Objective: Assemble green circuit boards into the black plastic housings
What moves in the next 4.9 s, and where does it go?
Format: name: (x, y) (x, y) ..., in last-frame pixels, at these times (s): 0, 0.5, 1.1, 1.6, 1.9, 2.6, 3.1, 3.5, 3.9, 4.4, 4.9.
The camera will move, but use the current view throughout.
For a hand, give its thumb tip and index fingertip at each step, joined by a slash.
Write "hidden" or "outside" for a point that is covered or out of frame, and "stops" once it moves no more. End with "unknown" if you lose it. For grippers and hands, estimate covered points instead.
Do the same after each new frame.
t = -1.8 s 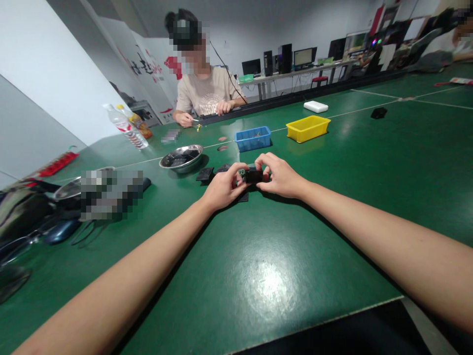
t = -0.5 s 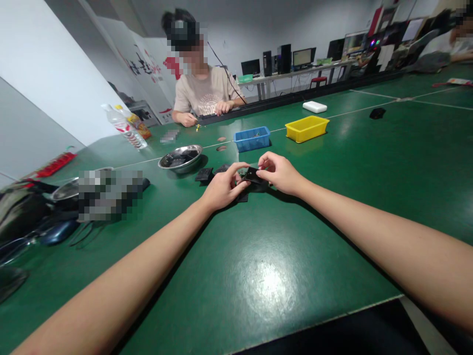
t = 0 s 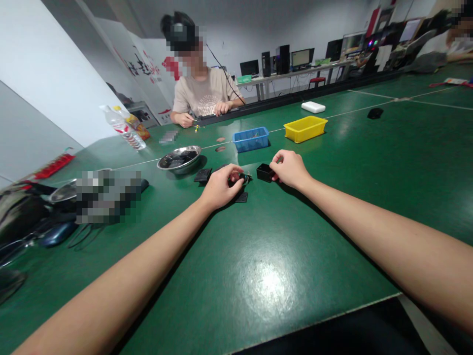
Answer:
black plastic housing: (265, 173) (261, 170) (258, 170) (259, 169) (259, 169) (259, 169) (259, 171) (259, 174) (257, 174) (254, 174) (253, 170)
flat black plastic lid: (241, 197) (238, 193) (238, 190) (242, 181) (244, 180) (272, 173) hidden hidden hidden hidden hidden
left hand: (243, 180)/(243, 174) (248, 196)/(249, 185) (244, 193)/(248, 185) (247, 183)/(248, 173) (251, 185)/(248, 172) (251, 187)/(253, 172) (247, 184)/(249, 172) (241, 179)/(248, 176) (240, 182)/(242, 185) (241, 181)/(243, 182) (237, 182)/(238, 183)
right hand: (271, 167)/(272, 166) (267, 169)/(267, 169) (264, 173)/(264, 174) (248, 186)/(249, 188) (247, 185)/(250, 182) (275, 163)/(275, 172) (259, 179)/(256, 169) (261, 182)/(259, 177) stops

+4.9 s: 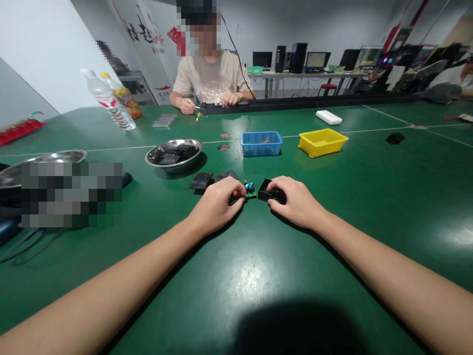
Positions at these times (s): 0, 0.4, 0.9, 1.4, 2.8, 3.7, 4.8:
black plastic housing: (269, 191) (269, 192) (271, 195) (274, 202) (262, 205) stops
green circuit board: (249, 191) (249, 193) (250, 198) (252, 205) (247, 214) stops
left hand: (243, 197)/(244, 199) (250, 201)/(255, 187) (250, 199)/(252, 189) (252, 203)/(259, 191) (260, 209)/(257, 194) (258, 209)/(260, 191) (261, 214)/(259, 193)
right hand: (270, 201)/(267, 196) (271, 202)/(265, 195) (273, 201)/(266, 195) (276, 206)/(266, 197) (272, 213)/(262, 189) (279, 199)/(275, 191) (281, 208)/(272, 194)

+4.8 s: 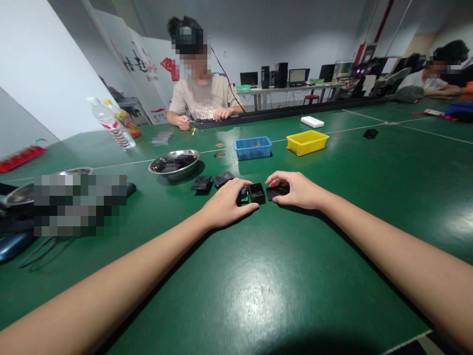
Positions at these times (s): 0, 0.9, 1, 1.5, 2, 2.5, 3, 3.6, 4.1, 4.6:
flat black plastic lid: (275, 192) (269, 190) (269, 190) (271, 188) (270, 191) (267, 184) (266, 182) stops
right hand: (275, 200)/(266, 188) (274, 198)/(262, 188) (274, 197)/(262, 186) (275, 192)/(267, 193) (276, 186)/(266, 189) stops

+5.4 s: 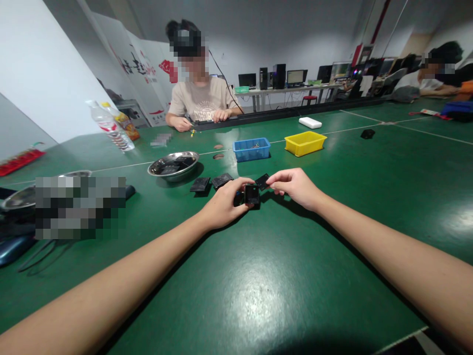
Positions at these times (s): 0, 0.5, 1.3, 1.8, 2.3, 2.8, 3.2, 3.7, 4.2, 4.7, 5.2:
black plastic housing: (252, 195) (252, 196) (252, 192) (255, 193) (262, 194) (268, 187) stops
flat black plastic lid: (262, 181) (262, 183) (269, 193) (268, 195) hidden hidden hidden hidden hidden hidden hidden
left hand: (252, 204)/(255, 186) (252, 204)/(255, 186) (252, 202)/(255, 184) (253, 204)/(255, 190) (246, 208)/(257, 187) (243, 203)/(251, 186) (253, 202)/(253, 190) (252, 204)/(250, 184) (239, 204)/(250, 188) (242, 199)/(244, 184) (245, 194)/(244, 187)
right hand: (271, 187)/(267, 185) (271, 192)/(265, 190) (277, 188)/(274, 188) (271, 188)/(267, 184) (264, 202)/(258, 189) (268, 196)/(264, 182) stops

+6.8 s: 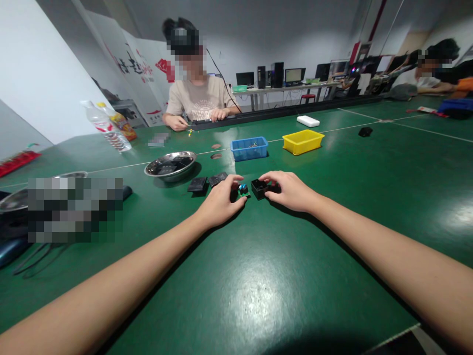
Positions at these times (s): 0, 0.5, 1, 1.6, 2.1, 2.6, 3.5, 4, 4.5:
black plastic housing: (259, 188) (258, 190) (260, 195) (256, 196) (259, 197) (257, 195) (255, 189) (248, 189) (250, 196)
left hand: (246, 199)/(244, 182) (244, 198)/(244, 181) (245, 197)/(244, 182) (244, 198)/(244, 182) (246, 198)/(248, 189) (246, 197)/(248, 188) (249, 199)/(252, 184) (249, 197)/(245, 184) (257, 206)/(250, 190)
right hand: (266, 194)/(258, 184) (259, 201)/(263, 194) (266, 202)/(262, 199) (260, 206)/(261, 200) (267, 204)/(254, 196) (268, 200)/(255, 188) (267, 196)/(256, 186) (260, 202)/(252, 184) (257, 206)/(251, 193)

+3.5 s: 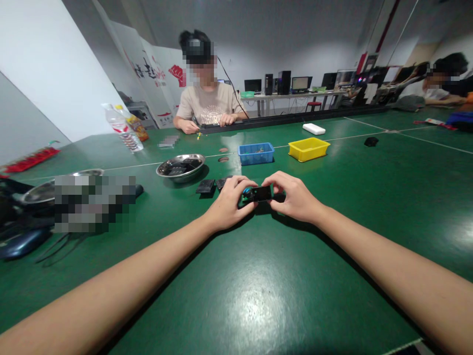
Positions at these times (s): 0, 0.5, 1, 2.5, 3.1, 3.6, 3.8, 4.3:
black plastic housing: (262, 193) (254, 193) (256, 199) (250, 201) (260, 210) stops
flat black plastic lid: hidden hidden hidden (276, 196) (281, 193) (280, 194) (279, 191) (285, 190)
left hand: (255, 203)/(258, 188) (256, 201)/(253, 188) (263, 210)/(257, 194) (258, 210)/(254, 196) (264, 220)/(260, 209) (264, 223)/(260, 211) (264, 221)/(261, 210) (264, 220)/(262, 207)
right hand: (273, 200)/(263, 191) (266, 207)/(259, 189) (263, 210)/(257, 197) (271, 198)/(265, 188) (277, 199)/(275, 191) (275, 196)/(274, 187) (276, 186)/(275, 187) (288, 183)/(281, 180)

